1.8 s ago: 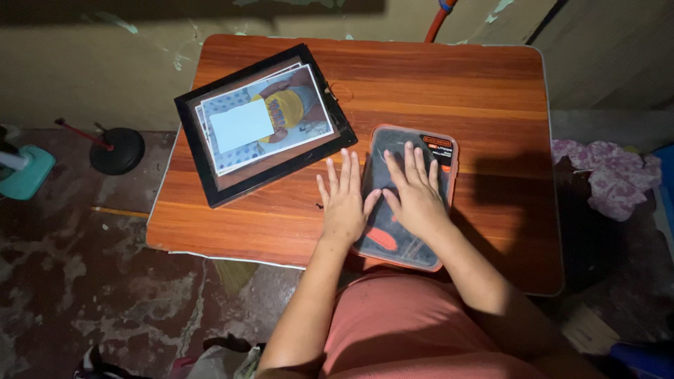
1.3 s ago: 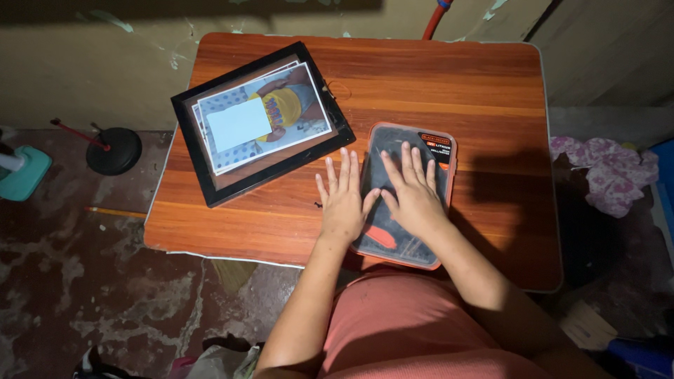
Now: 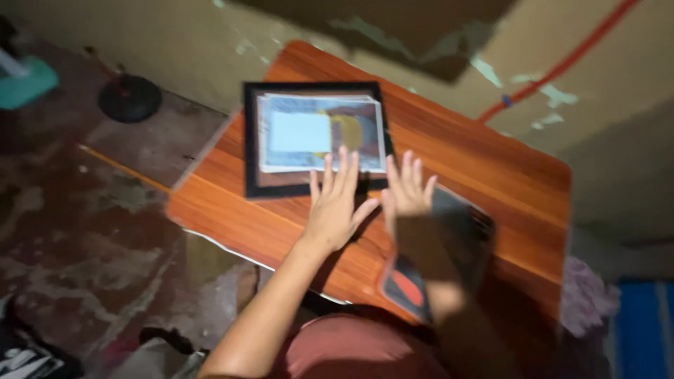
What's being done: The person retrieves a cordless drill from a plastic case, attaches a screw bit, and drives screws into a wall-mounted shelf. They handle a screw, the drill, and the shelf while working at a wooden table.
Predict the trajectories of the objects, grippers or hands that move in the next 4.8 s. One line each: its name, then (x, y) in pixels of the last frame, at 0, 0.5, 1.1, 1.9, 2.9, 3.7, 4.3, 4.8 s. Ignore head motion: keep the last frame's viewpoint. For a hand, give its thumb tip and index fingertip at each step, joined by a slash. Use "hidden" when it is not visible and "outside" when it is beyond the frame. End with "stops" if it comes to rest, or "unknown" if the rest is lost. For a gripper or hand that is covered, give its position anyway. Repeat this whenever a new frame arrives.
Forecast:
left hand: (377, 202)/(353, 153) outside outside outside outside outside outside outside
right hand: (385, 190)/(391, 157) outside outside outside outside unknown

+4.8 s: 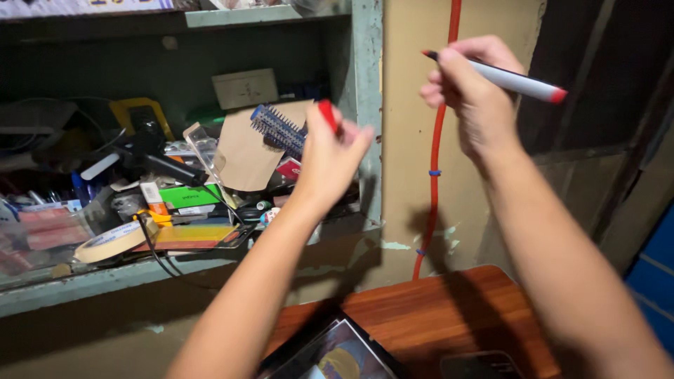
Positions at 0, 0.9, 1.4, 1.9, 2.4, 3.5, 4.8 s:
grey marker with red end: (497, 77) (426, 47) (416, 48) (412, 47) (414, 44) (461, 89) (426, 274)
red marker cap: (329, 115) (335, 83) (328, 86) (326, 87) (327, 87) (329, 87) (379, 301)
left hand: (368, 130)/(336, 118) (373, 97)/(339, 86) (371, 100)/(335, 90) (371, 100)/(336, 91) (371, 100)/(337, 91) (374, 97)/(339, 90) (384, 304)/(385, 300)
right hand: (452, 55)/(454, 57) (389, 23)/(392, 26) (378, 26)/(382, 27) (376, 27)/(382, 26) (377, 25)/(383, 26) (437, 48)/(450, 55) (442, 242)/(428, 262)

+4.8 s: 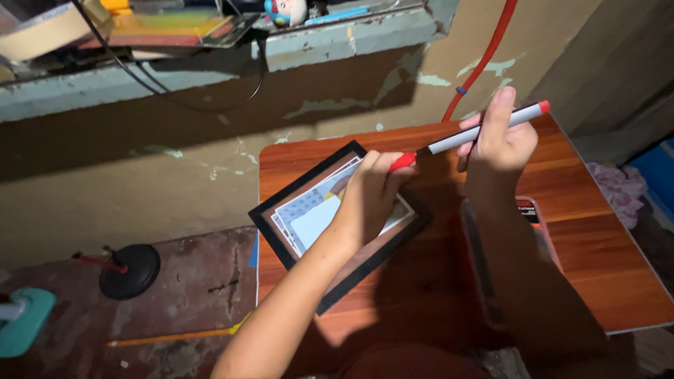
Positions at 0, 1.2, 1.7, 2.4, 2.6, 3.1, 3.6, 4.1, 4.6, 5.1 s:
orange drill case with clear lid: (513, 261) (513, 261) (513, 261) (501, 261) (491, 263) (498, 264) (535, 254) (528, 246) (509, 232) (503, 239)
grey marker with red end: (482, 130) (417, 218) (392, 241) (433, 241) (450, 244) (462, 251) stops
red marker cap: (403, 162) hidden hidden hidden (402, 262) stops
left hand: (407, 169)/(408, 165) (391, 223)/(396, 243) (382, 248)/(389, 237) (396, 246)/(391, 243) (424, 247)/(418, 245) (442, 265)/(433, 259) (466, 258)/(468, 256) (442, 237)/(424, 233) (432, 235)/(423, 233) (447, 257)/(436, 240)
right hand: (510, 91)/(477, 122) (414, 184)/(405, 204) (399, 215)/(392, 226) (513, 246)/(513, 242) (530, 249)/(536, 241) (518, 250)/(515, 238) (510, 209)/(509, 198) (519, 287)/(506, 296) (536, 231)/(539, 236) (524, 218)/(529, 215)

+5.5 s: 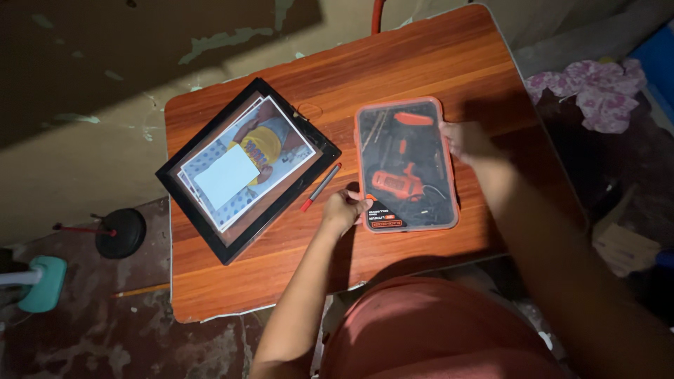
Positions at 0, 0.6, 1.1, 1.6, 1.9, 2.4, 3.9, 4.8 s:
orange drill case with clear lid: (405, 165) (403, 164) (404, 163) (404, 161) (407, 162) (399, 162) (425, 157) (432, 171)
left hand: (370, 201)/(363, 200) (368, 201)/(358, 200) (368, 200)/(360, 196) (367, 199)/(361, 196) (363, 200)/(355, 195) (359, 223)/(357, 229) (352, 181)/(359, 191) (382, 107)/(380, 95)
right hand: (441, 123)/(437, 134) (449, 156)/(441, 156) (451, 184)/(447, 189) (454, 179)/(455, 182) (439, 169)/(434, 172) (333, 211)/(327, 203) (492, 102)/(491, 99) (468, 197)/(480, 209)

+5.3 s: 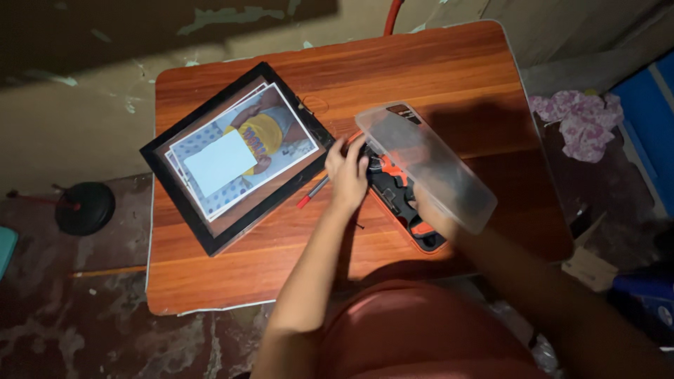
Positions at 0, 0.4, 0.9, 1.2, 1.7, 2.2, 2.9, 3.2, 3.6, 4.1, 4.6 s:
orange and black cordless drill: (405, 183) (414, 177) (416, 183) (416, 182) (429, 185) (456, 195) (485, 170) (488, 171) (480, 166) (479, 166) (445, 186)
left hand: (365, 158)/(363, 136) (382, 127)/(397, 93) (374, 177)/(393, 131) (371, 178)/(385, 130) (356, 185)/(380, 133) (371, 176)/(375, 151) (369, 200)/(382, 202) (369, 202)/(382, 207) (372, 199)/(381, 200) (376, 197)/(385, 199) (344, 130)/(339, 126)
right hand: (419, 201)/(422, 181) (411, 197)/(433, 176) (414, 200)/(422, 177) (414, 196)/(421, 173) (428, 202)/(435, 191) (457, 212)/(454, 202) (469, 186)/(462, 171) (466, 191)/(458, 178) (465, 184)/(458, 171) (470, 183)/(461, 172) (431, 199)/(417, 188)

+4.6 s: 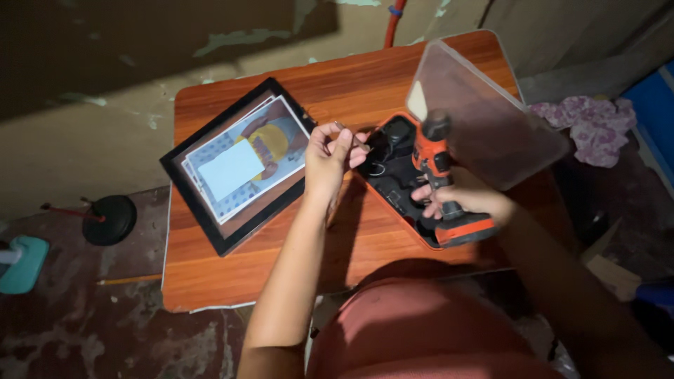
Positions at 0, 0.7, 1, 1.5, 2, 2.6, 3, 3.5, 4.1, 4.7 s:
orange and black cordless drill: (442, 177) (367, 212) (351, 216) (325, 220) (289, 236) (285, 234) (286, 233) (281, 231) (278, 240) (285, 227)
metal screwdriver bit: (353, 138) (307, 159) (287, 164) (268, 173) (264, 167) (252, 169) (251, 164) (245, 162) (255, 173) (257, 155)
left hand: (347, 133)/(342, 130) (314, 164)/(314, 154) (293, 172)/(294, 163) (269, 180)/(269, 170) (264, 210)/(242, 158) (274, 185)/(267, 191) (267, 171)/(262, 178) (272, 177)/(267, 190) (261, 214)/(257, 210) (264, 156)/(261, 170)
right hand: (436, 195)/(422, 187) (365, 234)/(360, 218) (351, 240)/(346, 225) (325, 244)/(318, 227) (300, 258)/(289, 242) (288, 259)/(278, 244) (286, 253)/(288, 250) (288, 255)/(277, 240) (290, 260)/(281, 247) (280, 241)/(281, 232)

